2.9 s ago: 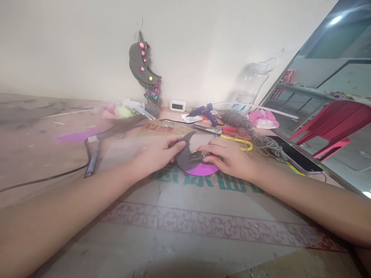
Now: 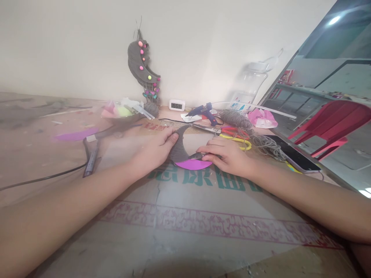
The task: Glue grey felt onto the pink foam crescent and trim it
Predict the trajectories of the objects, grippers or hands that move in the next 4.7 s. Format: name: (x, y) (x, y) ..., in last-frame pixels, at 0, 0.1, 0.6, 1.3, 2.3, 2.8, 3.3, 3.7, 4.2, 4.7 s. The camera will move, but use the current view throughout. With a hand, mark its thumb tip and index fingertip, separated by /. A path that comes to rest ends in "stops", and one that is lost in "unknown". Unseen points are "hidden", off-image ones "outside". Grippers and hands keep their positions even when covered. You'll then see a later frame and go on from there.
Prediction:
grey and pink foam crescent: (179, 155) (179, 155) (178, 155) (179, 155) (179, 156) (188, 151) (192, 142) (189, 135) (185, 137) (187, 138)
small thread snips: (201, 157) (201, 157) (201, 157) (203, 151) (201, 154) (209, 128) (215, 134) stops
left hand: (179, 135)/(181, 141) (179, 135)/(181, 142) (180, 135)/(182, 141) (179, 135)/(181, 141) (180, 136)/(183, 141) (175, 138)/(179, 142) (179, 136)/(181, 135) (184, 135)/(182, 146) (181, 132)/(174, 146) (183, 135)/(176, 149)
right hand: (204, 159)/(198, 154) (204, 158)/(198, 154) (204, 158)/(198, 154) (206, 154)/(199, 149) (205, 155)/(199, 152) (213, 135)/(208, 122) (200, 138)/(197, 148) (192, 134)/(200, 144) (193, 149)/(187, 138) (193, 146)/(191, 151)

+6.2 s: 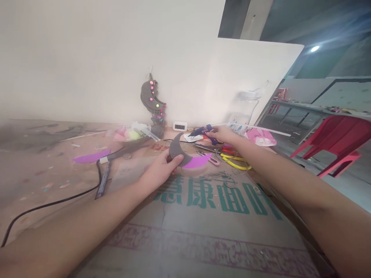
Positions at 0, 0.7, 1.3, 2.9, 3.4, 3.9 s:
blue hot glue gun: (209, 129) (224, 120) (219, 165) hidden (218, 169) (219, 168)

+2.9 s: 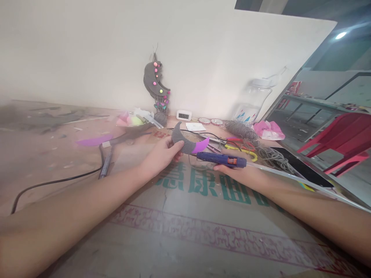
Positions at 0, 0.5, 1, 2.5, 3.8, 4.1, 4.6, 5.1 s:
blue hot glue gun: hidden (223, 159) (224, 157) (226, 153) (240, 120) (218, 114) (208, 120) (209, 120)

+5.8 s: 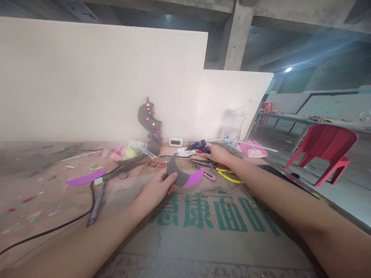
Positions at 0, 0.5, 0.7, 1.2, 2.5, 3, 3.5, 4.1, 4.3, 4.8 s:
grey and pink foam crescent: (179, 177) (181, 172) (180, 173) (185, 184) (188, 185) (188, 188) (188, 189) (188, 188) (188, 188) (188, 192)
left hand: (178, 173)/(174, 182) (179, 172)/(177, 180) (178, 172)/(176, 178) (188, 189)/(188, 180) (185, 185)/(183, 187) (185, 185)/(186, 185) (190, 199)/(192, 187) (188, 199)/(193, 186) (186, 193)/(191, 186) (185, 190)/(190, 190)
right hand: (201, 154)/(206, 151) (193, 209)/(193, 193) (187, 206)/(188, 212) (202, 183)/(200, 189) (201, 190)/(199, 187) (203, 186)/(204, 189) stops

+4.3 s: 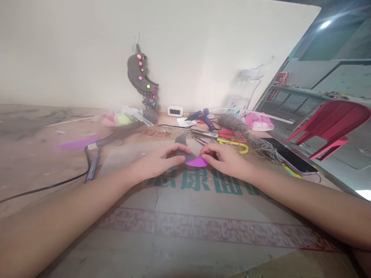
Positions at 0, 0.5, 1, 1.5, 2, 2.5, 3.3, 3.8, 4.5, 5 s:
grey and pink foam crescent: (185, 155) (186, 159) (186, 152) (188, 149) (188, 150) (188, 145) (187, 153) (186, 153) (183, 146) (185, 156)
left hand: (184, 159)/(189, 154) (183, 157)/(188, 157) (181, 152)/(186, 151) (184, 159)/(187, 143) (183, 158)/(187, 145) (181, 158)/(188, 142) (181, 150)/(184, 148) (181, 150)/(185, 149) (179, 145)/(175, 144) (186, 149)/(183, 139)
right hand: (205, 157)/(203, 160) (202, 156)/(201, 158) (205, 150)/(204, 150) (201, 153)/(205, 161) (201, 154)/(206, 162) (201, 153)/(205, 160) (199, 162)/(197, 162) (199, 160)/(200, 164) (203, 156)/(206, 160) (198, 166)/(204, 169)

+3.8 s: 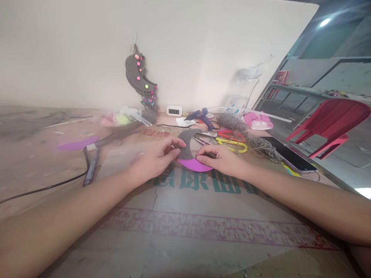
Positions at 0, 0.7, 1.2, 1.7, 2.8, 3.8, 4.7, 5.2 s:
grey and pink foam crescent: (185, 153) (181, 145) (184, 155) (178, 148) stops
blue hot glue gun: (199, 115) (199, 115) (199, 115) (199, 115) (209, 106) (213, 156) stops
left hand: (179, 150)/(183, 148) (177, 144)/(173, 144) (185, 149)/(181, 138) (174, 141)/(170, 159) (178, 142)/(173, 157) (174, 142)/(171, 158) stops
right hand: (197, 159)/(199, 163) (202, 155)/(205, 160) (196, 165)/(203, 169) (204, 147)/(204, 149) (206, 115)/(212, 114) (202, 163)/(208, 162) (202, 165)/(209, 163) (201, 165)/(211, 164)

